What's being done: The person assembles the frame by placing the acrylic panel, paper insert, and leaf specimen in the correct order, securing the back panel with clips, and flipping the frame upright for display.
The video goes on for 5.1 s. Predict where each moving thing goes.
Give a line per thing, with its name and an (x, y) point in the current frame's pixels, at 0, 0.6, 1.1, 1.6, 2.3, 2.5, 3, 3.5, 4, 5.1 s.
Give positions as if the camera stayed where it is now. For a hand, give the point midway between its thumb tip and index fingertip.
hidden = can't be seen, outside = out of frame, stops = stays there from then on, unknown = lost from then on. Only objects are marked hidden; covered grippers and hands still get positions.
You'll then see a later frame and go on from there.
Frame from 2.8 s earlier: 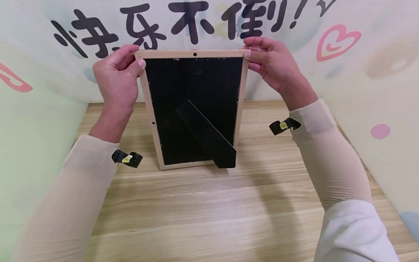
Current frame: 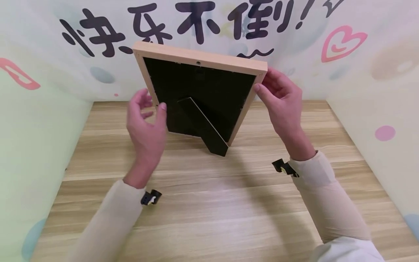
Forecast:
wooden picture frame with leaves: (198, 100) (198, 100) (198, 99) (198, 99) (197, 101) (192, 102) (189, 104) (189, 106) (185, 112) (184, 118)
left hand: (156, 97) (192, 106) (193, 106) (190, 109) (187, 112) (183, 113) (181, 115) (187, 121) (194, 125) (186, 134)
right hand: (256, 77) (248, 93) (249, 94) (248, 101) (237, 125) (229, 131) (220, 139) (218, 139) (213, 142) (205, 80)

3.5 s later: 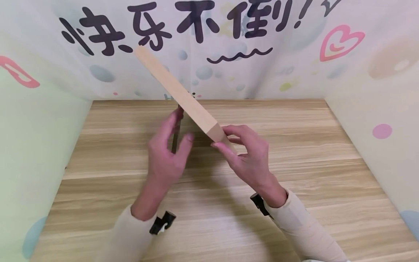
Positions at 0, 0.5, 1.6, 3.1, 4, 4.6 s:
wooden picture frame with leaves: (189, 105) (185, 111) (184, 116) (184, 115) (192, 116) (193, 119)
left hand: (187, 120) (194, 124) (186, 132) (181, 128) (173, 135) (153, 119)
right hand: (217, 137) (213, 140) (204, 78) (165, 70) (190, 66) (208, 67)

